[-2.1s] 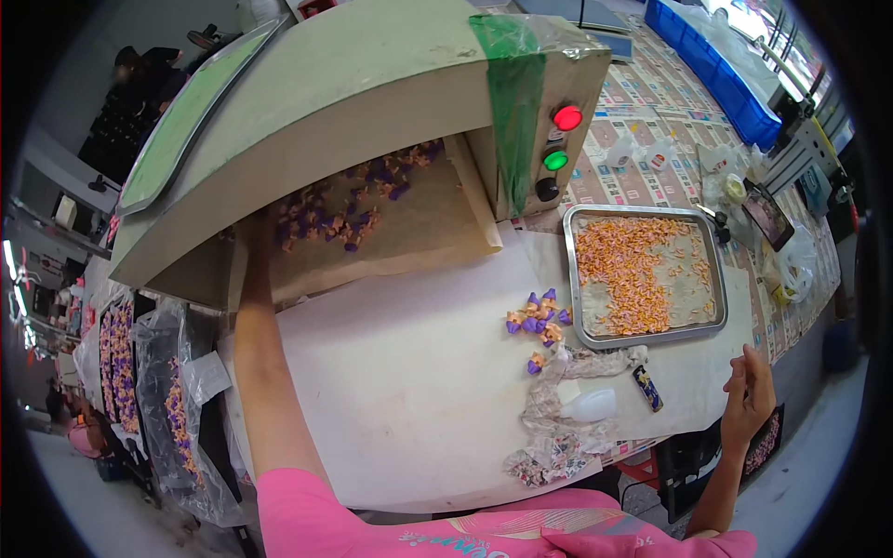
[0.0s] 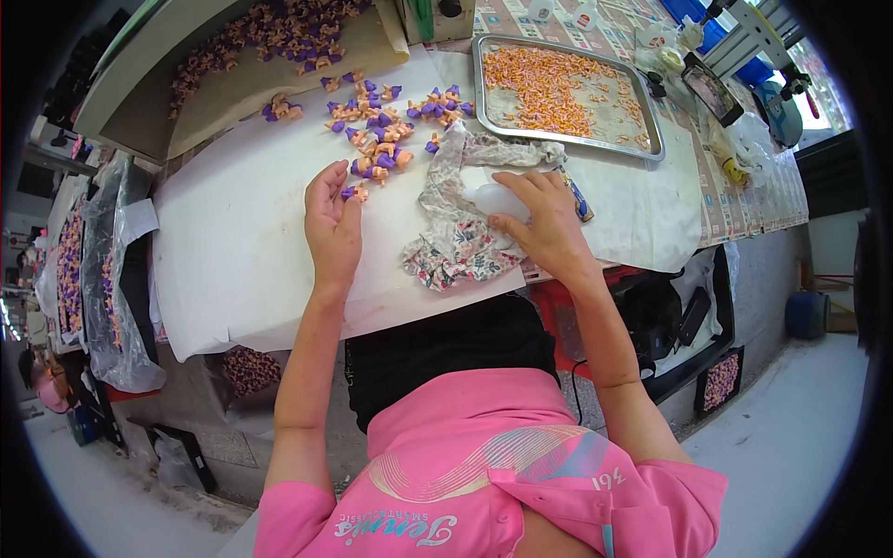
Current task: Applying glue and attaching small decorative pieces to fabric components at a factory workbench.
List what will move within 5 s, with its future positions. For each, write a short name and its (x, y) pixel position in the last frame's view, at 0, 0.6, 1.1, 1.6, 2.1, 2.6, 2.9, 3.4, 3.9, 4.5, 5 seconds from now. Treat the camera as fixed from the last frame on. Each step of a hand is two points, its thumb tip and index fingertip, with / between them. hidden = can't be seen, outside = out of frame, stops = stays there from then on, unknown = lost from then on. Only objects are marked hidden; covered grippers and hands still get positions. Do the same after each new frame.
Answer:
white plastic glue bottle: (498, 202) (506, 218) (521, 207) (489, 251) (481, 252) (483, 253) (482, 252) (488, 248) (503, 242) (494, 239) (508, 214)
small purple and peach figurine: (354, 193) (356, 205) (376, 219) (396, 244) (401, 245) (400, 248) (402, 247) (401, 246) (402, 244) (405, 245) (404, 236)
left hand: (356, 196)/(343, 164) (358, 215)/(357, 195) (376, 222)/(375, 203) (397, 251)/(394, 234) (404, 252)/(400, 235) (404, 254)/(400, 237) (404, 253)/(400, 236) (404, 253)/(400, 236) (402, 248)/(400, 233) (405, 251)/(401, 234) (403, 240)/(401, 225)
right hand: (500, 216)/(503, 182) (480, 231)/(491, 202) (512, 209)/(517, 185) (449, 270)/(473, 231) (440, 273)/(462, 233) (438, 273)/(459, 233) (440, 270)/(458, 233) (444, 263)/(463, 229) (463, 256)/(481, 227) (458, 250)/(473, 223) (488, 218)/(499, 200)

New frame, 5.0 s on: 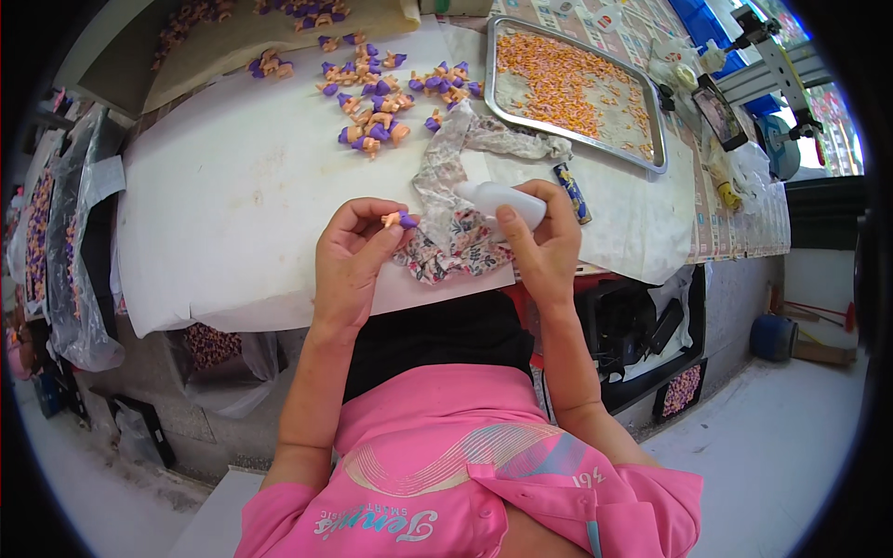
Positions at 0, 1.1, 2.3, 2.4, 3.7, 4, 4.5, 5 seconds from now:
white plastic glue bottle: (508, 205) (498, 186) stops
small purple and peach figurine: (400, 220) (410, 204) (368, 234) (366, 235) (384, 247) stops
tiny orange decorative piece: hidden hidden (385, 232) (383, 233) (396, 248) (395, 253) stops
left hand: (399, 226)/(398, 207) (402, 214)/(399, 193) (371, 240)/(368, 219) (371, 241)/(368, 220) (388, 260)/(385, 235) (392, 262)/(389, 241) (389, 259)/(387, 245) (387, 261)/(385, 247)
right hand: (502, 211)/(514, 192) (538, 94)/(534, 92) (391, 238)/(393, 228) (390, 239)/(391, 228) (407, 253)/(405, 245) (407, 256)/(408, 249) stops

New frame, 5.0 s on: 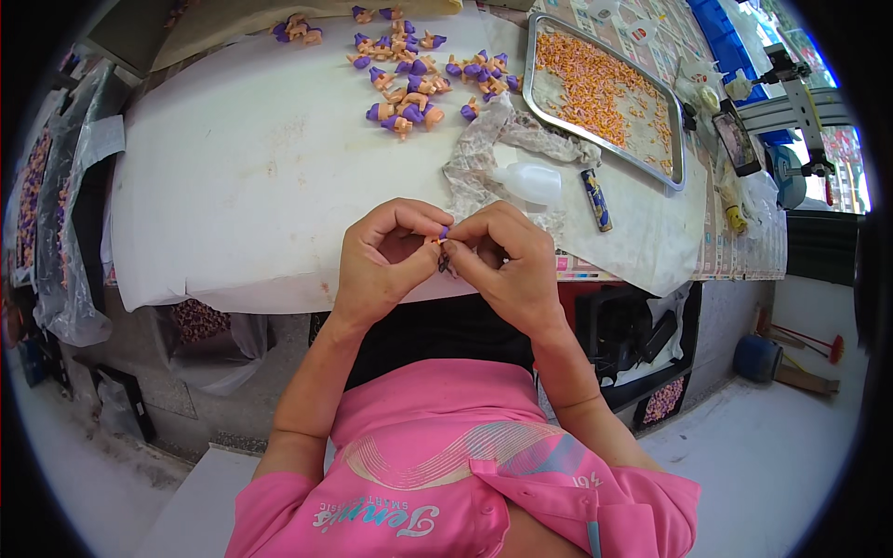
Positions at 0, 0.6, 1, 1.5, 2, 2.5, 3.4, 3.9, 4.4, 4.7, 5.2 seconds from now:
white plastic glue bottle: (532, 183) (532, 183) (532, 183) (532, 183) (524, 178) (552, 188) (539, 233) (536, 234) (538, 234) (536, 233) (541, 194)
small purple and peach figurine: (438, 236) (433, 232) (430, 223) (281, 169) (262, 169) stops
small purple and peach figurine: hidden hidden (401, 120) (401, 120) (401, 120) (397, 130) (440, 209) (440, 210) (443, 211) (440, 211) (446, 203)
left hand: (435, 246)/(437, 231) (430, 231)/(433, 221) (432, 218)/(438, 204) (295, 161)/(299, 150) (408, 122)/(423, 95) (412, 128)/(425, 110) (454, 206)/(455, 192) (455, 205)/(458, 193) (461, 205)/(463, 193) (459, 205)/(461, 193) (474, 199)/(476, 184)
right hand: (455, 248)/(459, 240) (452, 241)/(456, 230) (486, 235)/(488, 225) (558, 197)/(561, 186) (553, 180)/(567, 150) (565, 193)/(591, 165) (533, 239)/(563, 202) (532, 240)/(562, 203) (541, 238)/(568, 204) (539, 235)/(565, 201) (566, 190)/(582, 177)

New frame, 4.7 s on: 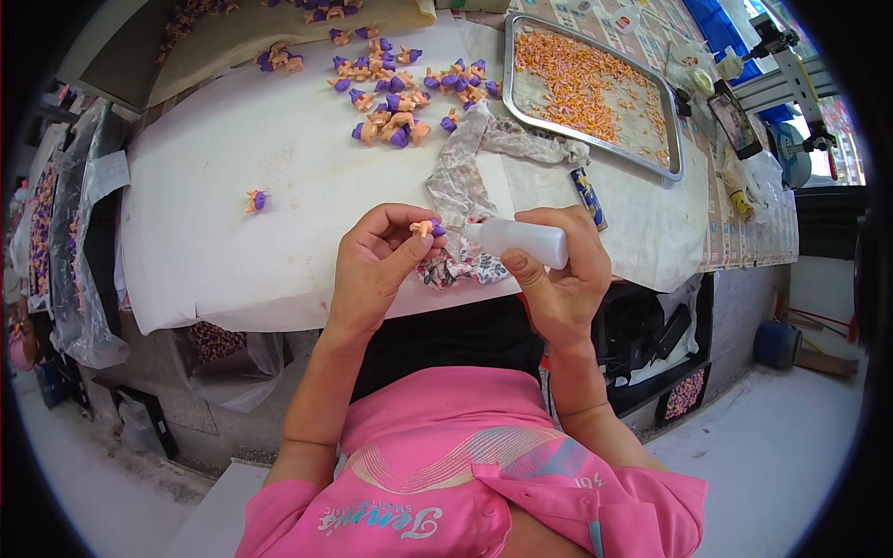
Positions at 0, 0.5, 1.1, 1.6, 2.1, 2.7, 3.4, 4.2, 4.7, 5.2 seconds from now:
white plastic glue bottle: (523, 243) (529, 202) (513, 186) stops
small purple and peach figurine: (426, 229) (431, 221) (420, 221) (418, 223) (424, 230) (428, 237) (430, 246) (425, 250) (292, 203) (263, 201)
tiny orange decorative piece: hidden hidden hidden hidden (461, 240) (437, 240) (427, 253) (423, 258) hidden hidden
left hand: (427, 228)/(431, 215) (441, 221)/(444, 205) (448, 218)/(449, 197) (440, 226)/(442, 206) (428, 236)/(430, 218) (429, 248)/(431, 224) (425, 261)/(424, 235) (419, 265)/(417, 244) (297, 210)/(298, 191) (356, 153)/(366, 117)
right hand: (498, 255)/(525, 217) (534, 202)/(553, 185) (584, 122)/(586, 109) (562, 98)/(562, 95) (469, 242)/(469, 235) (446, 246)/(446, 237) (437, 257)/(439, 247) (434, 262)/(435, 253) (503, 231)/(507, 225) (529, 188)/(543, 160)

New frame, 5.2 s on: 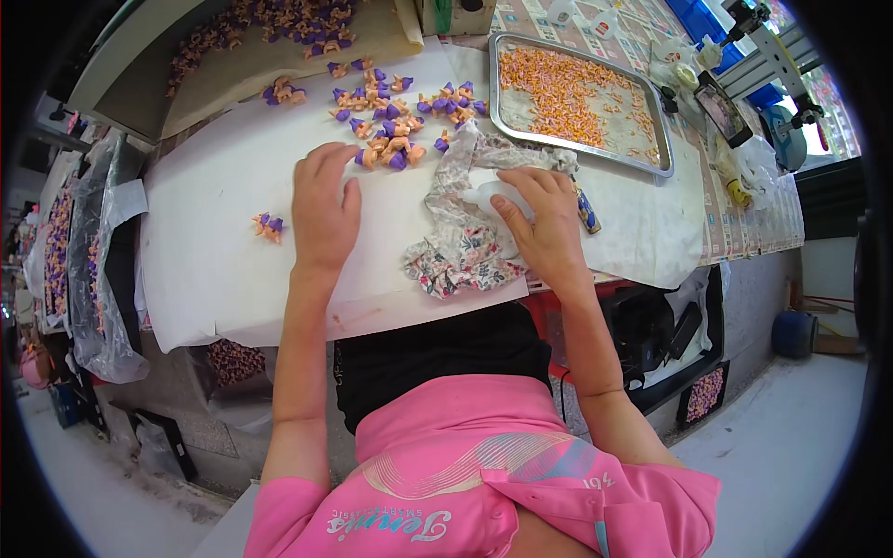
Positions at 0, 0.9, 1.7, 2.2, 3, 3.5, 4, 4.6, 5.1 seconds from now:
white plastic glue bottle: (500, 199) (536, 239) (500, 261) (494, 262) (518, 226) (497, 203) stops
small purple and peach figurine: (367, 158) (395, 221) (406, 245) (406, 245) (418, 235) (414, 237) (416, 235) (401, 247) (396, 253)
tiny orange decorative piece: hidden hidden hidden hidden hidden hidden hidden (472, 189) (407, 251)
left hand: (350, 182)/(355, 151) (390, 224)/(390, 207) (402, 250)/(398, 233) (404, 252)/(400, 235) (419, 238)/(417, 223) (424, 233)/(419, 218) (425, 236)/(419, 219) (401, 251)/(398, 234) (389, 259)/(389, 243)
right hand: (501, 199)/(511, 173) (502, 253)/(520, 222) (452, 282)/(478, 239) (449, 282)/(473, 240) (497, 233)/(518, 208) (516, 185)/(517, 165) (545, 111)/(551, 109) (481, 191)/(474, 183) (414, 261)/(412, 246)

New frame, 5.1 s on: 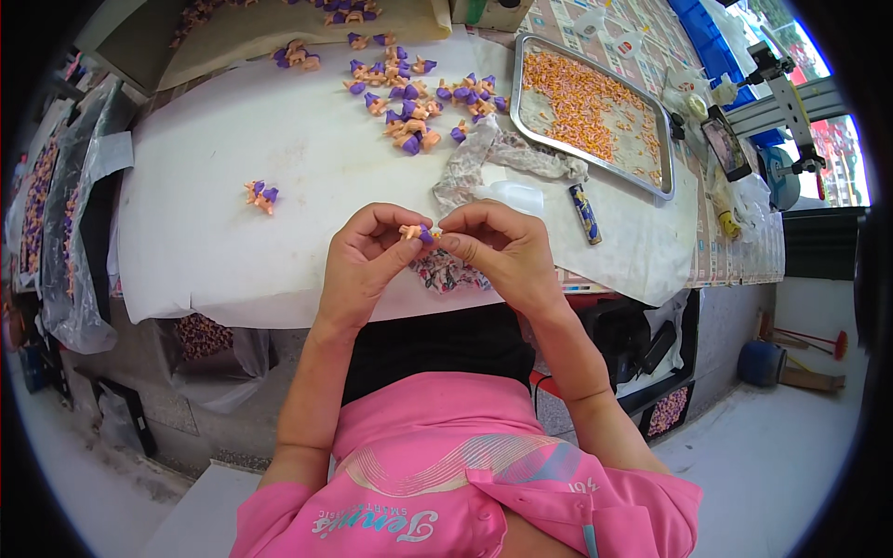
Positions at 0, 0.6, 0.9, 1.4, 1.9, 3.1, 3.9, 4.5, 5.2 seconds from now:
white plastic glue bottle: (515, 198) (515, 198) (515, 198) (515, 198) (515, 198) (520, 197) (526, 214) (538, 234) (515, 247)
small purple and peach figurine: (416, 233) (420, 239) (429, 243) (433, 251) (428, 257) (290, 188) stops
small purple and peach figurine: (407, 142) (407, 142) (407, 142) (407, 142) (407, 142) (407, 142) (409, 146) (423, 215) (424, 225)
tiny orange decorative piece: (437, 232) (428, 244) (435, 248) (434, 255) hidden hidden hidden hidden hidden
left hand: (416, 238)/(417, 221) (421, 243)/(423, 223) (428, 249)/(429, 234) (429, 261)/(434, 242) (425, 264)/(429, 248) (306, 186)/(307, 167) (425, 153)/(431, 131) (431, 223)/(439, 198) (432, 228)/(434, 211)
right hand: (444, 244)/(442, 227) (437, 252)/(444, 241) (441, 253)/(450, 242) (442, 262)/(451, 252) (435, 261)/(448, 253) (541, 191)/(552, 172) (536, 223)/(550, 194) (530, 242)/(548, 211) (497, 258)/(520, 222)

